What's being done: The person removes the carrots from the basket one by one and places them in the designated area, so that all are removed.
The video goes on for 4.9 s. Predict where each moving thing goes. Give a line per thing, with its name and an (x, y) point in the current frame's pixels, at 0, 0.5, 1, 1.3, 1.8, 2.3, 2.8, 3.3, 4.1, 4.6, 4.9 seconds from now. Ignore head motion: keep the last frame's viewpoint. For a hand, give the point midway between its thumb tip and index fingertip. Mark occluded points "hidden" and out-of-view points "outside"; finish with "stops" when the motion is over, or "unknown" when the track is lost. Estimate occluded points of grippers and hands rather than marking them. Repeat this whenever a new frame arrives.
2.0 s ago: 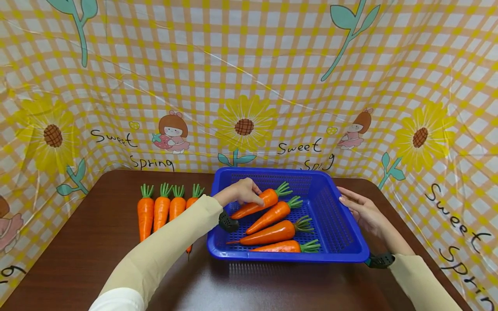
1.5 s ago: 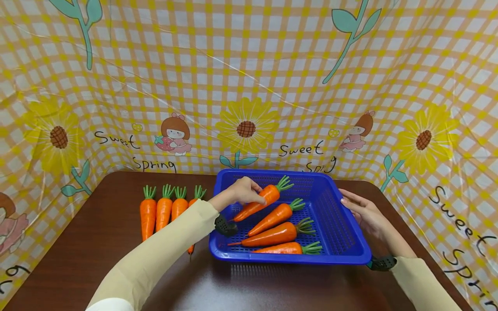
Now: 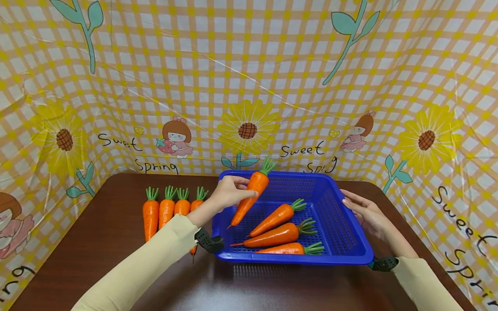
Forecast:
orange carrot with bright green top: (250, 195) (243, 192) (233, 189) (225, 189) (211, 190) (196, 194) (182, 200) (165, 203) (140, 208) (133, 215) (133, 219)
left hand: (267, 187) (260, 184) (249, 181) (242, 180) (228, 180) (211, 183) (198, 188) (180, 191) (157, 197) (148, 206) (148, 211)

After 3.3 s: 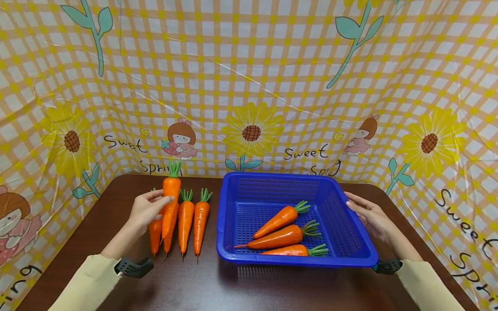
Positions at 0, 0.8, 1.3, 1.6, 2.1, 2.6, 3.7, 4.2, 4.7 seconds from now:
orange carrot with bright green top: (170, 204) (146, 208) (138, 216) (138, 220) (139, 222) (141, 224) (148, 224) stops
left hand: (185, 192) (162, 198) (153, 207) (153, 212) (153, 214) (155, 215) stops

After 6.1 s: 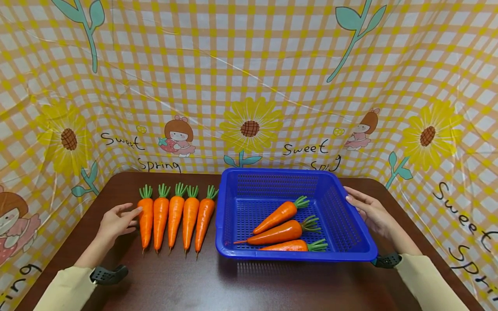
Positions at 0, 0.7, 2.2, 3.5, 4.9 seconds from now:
left hand: (154, 206) (162, 192) (216, 179) (261, 179) (298, 207)

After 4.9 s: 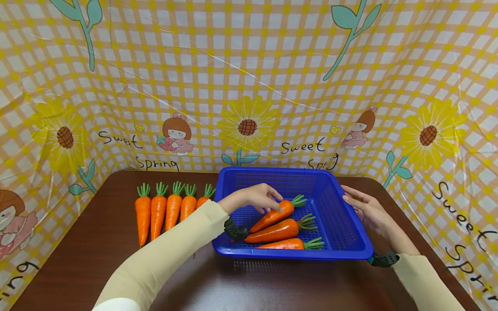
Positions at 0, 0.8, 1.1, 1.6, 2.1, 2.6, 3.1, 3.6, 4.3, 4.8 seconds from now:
long orange carrot with dark green top: (275, 231) (275, 231) (275, 231) (277, 233) (277, 233) (275, 233) (274, 232) (271, 228) (270, 216) (266, 202)
left hand: (295, 205) (298, 218) (298, 221) (295, 230) (296, 231) (294, 230) (292, 231) (289, 227) (284, 214) (286, 198)

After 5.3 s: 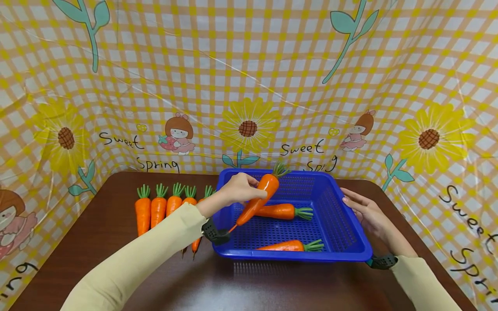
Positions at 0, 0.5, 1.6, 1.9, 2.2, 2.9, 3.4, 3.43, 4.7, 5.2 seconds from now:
long orange carrot with dark green top: (258, 197) (249, 187) (218, 184) (213, 183) (205, 185) (193, 195) (183, 200) (182, 200) (141, 215) (132, 218)
left hand: (277, 191) (267, 180) (234, 172) (227, 172) (219, 174) (206, 183) (195, 188) (194, 189) (156, 202) (146, 206)

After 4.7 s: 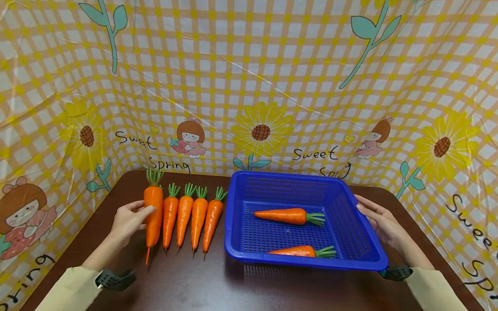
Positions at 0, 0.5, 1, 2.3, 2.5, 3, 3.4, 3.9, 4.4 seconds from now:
long orange carrot with dark green top: (153, 215) (143, 218) (135, 221) (139, 221) stops
left hand: (167, 203) (158, 207) (150, 211) (155, 213) (154, 211) stops

